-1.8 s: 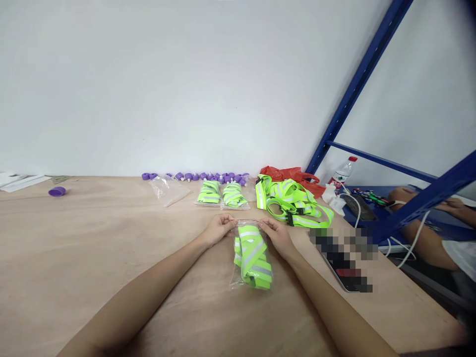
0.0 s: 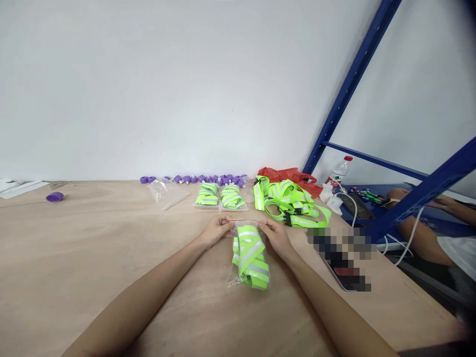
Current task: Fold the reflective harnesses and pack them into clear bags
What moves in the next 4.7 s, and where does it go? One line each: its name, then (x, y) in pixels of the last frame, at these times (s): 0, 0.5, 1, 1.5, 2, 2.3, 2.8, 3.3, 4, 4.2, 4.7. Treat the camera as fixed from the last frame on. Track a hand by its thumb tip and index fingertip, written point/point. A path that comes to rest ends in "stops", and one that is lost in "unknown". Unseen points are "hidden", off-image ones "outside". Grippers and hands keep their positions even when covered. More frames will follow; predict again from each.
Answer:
clear bag with folded reflective harness: (250, 256) (250, 256) (251, 257) (250, 257) (250, 259) (250, 258) (250, 260) (252, 260) (256, 264) (256, 263) (252, 261)
left hand: (240, 223)/(231, 224) (239, 224)/(231, 224) (240, 224)/(232, 224) (240, 224)/(232, 224) (242, 224)/(236, 228) (241, 226)/(237, 228) (241, 227)/(236, 228) (240, 230)/(236, 230) (242, 238)/(232, 235) (242, 233)/(234, 233) (236, 231)/(232, 231)

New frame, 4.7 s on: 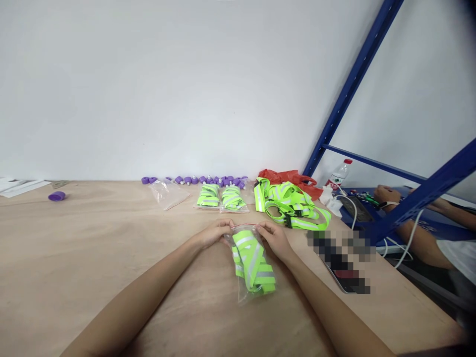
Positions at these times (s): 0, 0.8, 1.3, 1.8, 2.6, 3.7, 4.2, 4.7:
clear bag with folded reflective harness: (253, 262) (252, 263) (254, 264) (254, 265) (256, 269) (248, 225) (232, 197) (190, 197)
left hand: (237, 232)/(233, 232) (243, 233)/(237, 233) (243, 232)/(237, 236) (246, 234)/(234, 237) (250, 233)/(239, 238) (249, 231)/(247, 220) (222, 203)/(225, 195) (185, 201)/(192, 190)
right hand: (255, 225)/(256, 232) (256, 225)/(257, 233) (255, 227)/(255, 233) (254, 227)/(255, 233) (251, 231)/(252, 236) (273, 216)/(262, 217) (258, 224)/(258, 213) (255, 225)/(255, 217)

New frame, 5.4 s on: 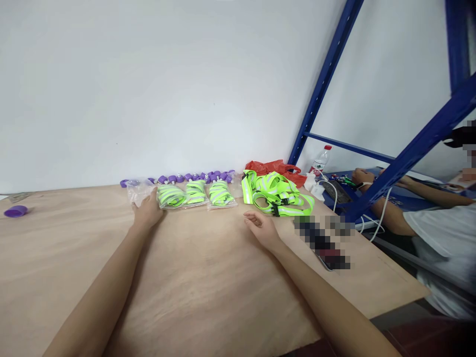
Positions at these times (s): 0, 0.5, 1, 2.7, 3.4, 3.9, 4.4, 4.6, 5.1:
empty clear zip bag: (139, 194) (126, 195) hidden (188, 234) stops
neon green reflective harness: (277, 195) (277, 195) (272, 194) (258, 181) (244, 231) (226, 225) (222, 198) (220, 197) (212, 201)
left hand: (162, 204)/(156, 187) (135, 197)/(135, 205) unknown
right hand: (247, 219)/(245, 215) (259, 215)/(271, 200) (267, 214)/(272, 201) (311, 26)/(297, 53) (295, 249)/(283, 240) (235, 180)/(217, 162) (239, 168)/(236, 167) (238, 177)/(234, 175) (242, 166)/(242, 163)

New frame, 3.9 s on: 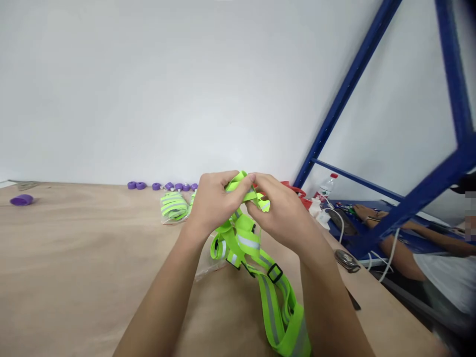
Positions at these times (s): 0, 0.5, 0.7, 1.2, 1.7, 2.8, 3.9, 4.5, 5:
neon green reflective harness: (249, 253) (247, 229) (243, 228) (233, 226) (216, 233) (244, 237) (215, 213) (225, 224) (221, 218)
left hand: (254, 177)/(233, 200) (236, 163)/(219, 201) (224, 154)/(217, 201) (178, 138)/(190, 155) (197, 142)/(204, 126) (254, 194)/(243, 189) (157, 133)/(175, 153) (239, 175)/(239, 142) (241, 172)/(236, 142)
right hand: (251, 201)/(236, 182) (257, 191)/(252, 189) (253, 198)/(248, 195) (258, 188)/(257, 184) (297, 168)/(293, 165) (255, 188)/(268, 194) (264, 181)/(272, 163) (246, 202)/(248, 201) (246, 191)/(256, 209)

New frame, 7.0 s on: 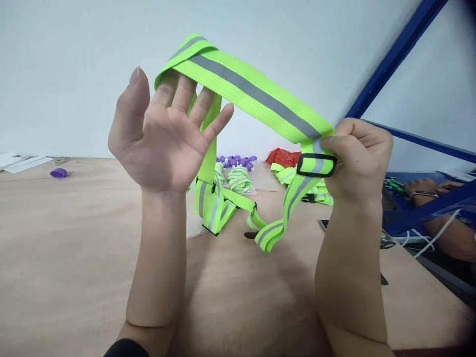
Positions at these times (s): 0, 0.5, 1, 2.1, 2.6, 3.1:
neon green reflective harness: (245, 139) (250, 144) (250, 141) (268, 160) (210, 127) (213, 152)
left hand: (149, 26)/outside (168, 45)/(207, 16) (156, 42)/(205, 43) (231, 108)/(279, 105) unknown

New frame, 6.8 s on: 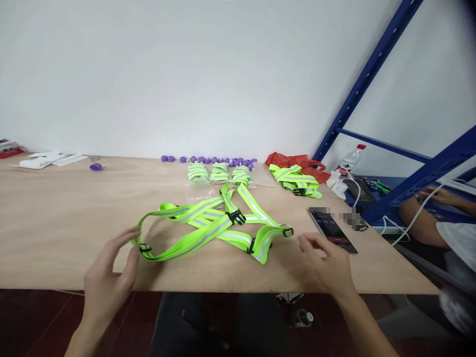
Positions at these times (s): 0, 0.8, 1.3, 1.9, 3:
neon green reflective harness: (216, 226) (208, 219) (209, 221) (209, 221) (214, 221)
left hand: (145, 246)/(142, 232) (120, 168)/(130, 168) (130, 192)/(124, 185) (182, 195)/(181, 192) (276, 260)/(273, 240)
right hand: (299, 237)/(297, 241) (276, 256)/(270, 243) (295, 266)/(287, 247) (303, 256)/(293, 250) (286, 266)/(279, 243)

